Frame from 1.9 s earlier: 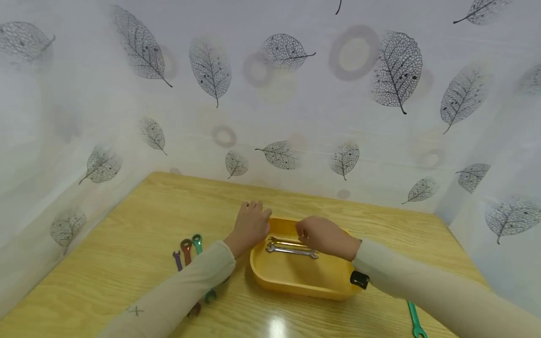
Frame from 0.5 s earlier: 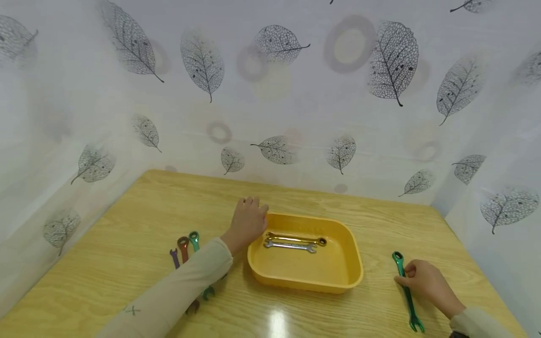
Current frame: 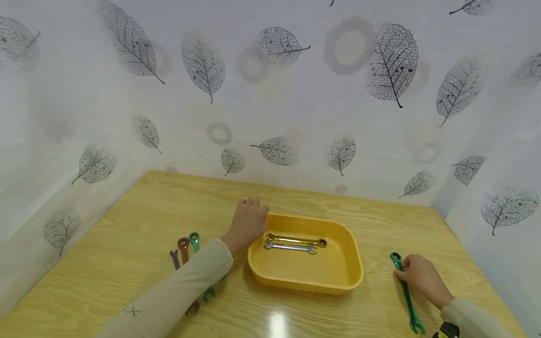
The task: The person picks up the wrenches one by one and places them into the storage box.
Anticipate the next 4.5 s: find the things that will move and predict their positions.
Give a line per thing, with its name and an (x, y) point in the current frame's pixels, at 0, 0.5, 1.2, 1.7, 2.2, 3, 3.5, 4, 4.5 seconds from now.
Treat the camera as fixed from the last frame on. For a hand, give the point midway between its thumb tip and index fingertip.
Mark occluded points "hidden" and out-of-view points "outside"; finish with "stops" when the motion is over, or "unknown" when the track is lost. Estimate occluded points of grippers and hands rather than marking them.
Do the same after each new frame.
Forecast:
dark green ratchet wrench: (407, 292) (406, 292) (406, 292) (406, 292) (408, 292) (408, 292) (409, 291) (411, 289) (413, 282)
right hand: (402, 274) (399, 277) (401, 286) (403, 290) (404, 288) (404, 286) (404, 287) (406, 287) (409, 283)

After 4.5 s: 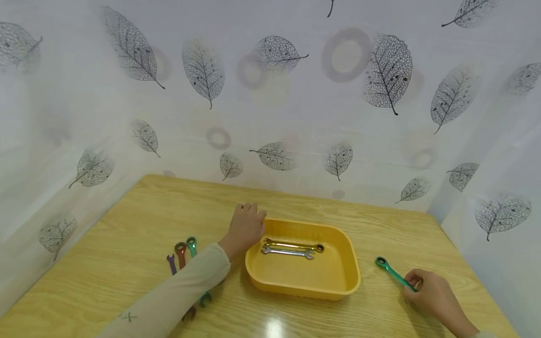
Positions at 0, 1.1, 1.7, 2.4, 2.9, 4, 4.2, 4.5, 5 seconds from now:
dark green ratchet wrench: (410, 285) (410, 251) (391, 231) (343, 224) (314, 238) (294, 249) (294, 249) (296, 251) (300, 255)
right hand: (406, 287) (411, 256) (392, 235) (345, 229) (317, 242) (294, 255) (295, 255) (295, 257) (298, 259)

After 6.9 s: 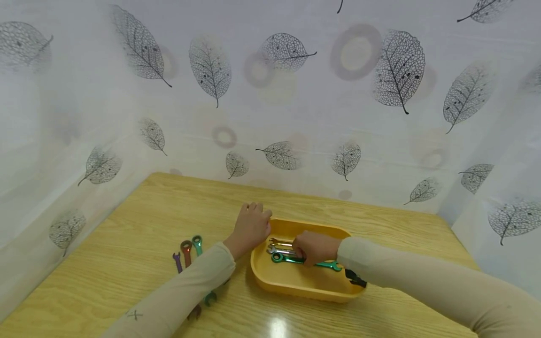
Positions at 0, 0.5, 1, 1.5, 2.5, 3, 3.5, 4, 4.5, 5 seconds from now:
right hand: (306, 262) (305, 262) (308, 256) (311, 246) (346, 224) (346, 229) (345, 228) (343, 231) stops

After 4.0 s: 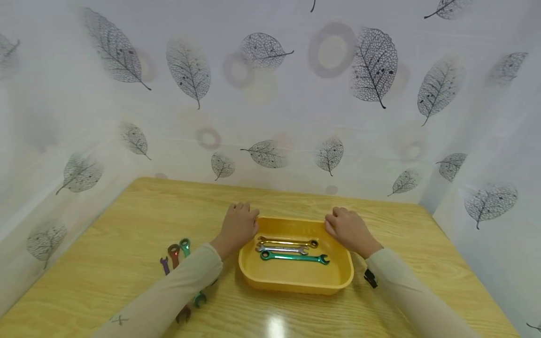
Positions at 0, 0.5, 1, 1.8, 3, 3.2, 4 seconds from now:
light green ratchet wrench: (188, 254) (188, 254) (188, 254) (188, 254) (188, 254) (188, 254) (193, 274)
left hand: (255, 220) (255, 220) (255, 219) (258, 215) (204, 243) (198, 250) (191, 271)

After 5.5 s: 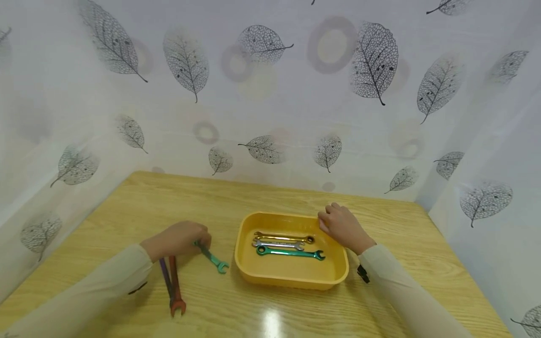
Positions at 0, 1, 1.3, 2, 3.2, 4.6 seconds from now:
left hand: (202, 252) (214, 257) (208, 253) (201, 246) stops

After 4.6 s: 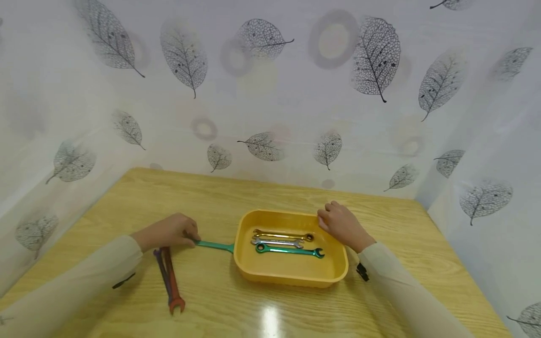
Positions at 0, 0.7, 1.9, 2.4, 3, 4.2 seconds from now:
light green ratchet wrench: (211, 245) (209, 244) (203, 236) (198, 231) (197, 223) (246, 214)
left hand: (197, 245) (195, 246) (189, 236) (187, 232) (184, 225) (233, 216)

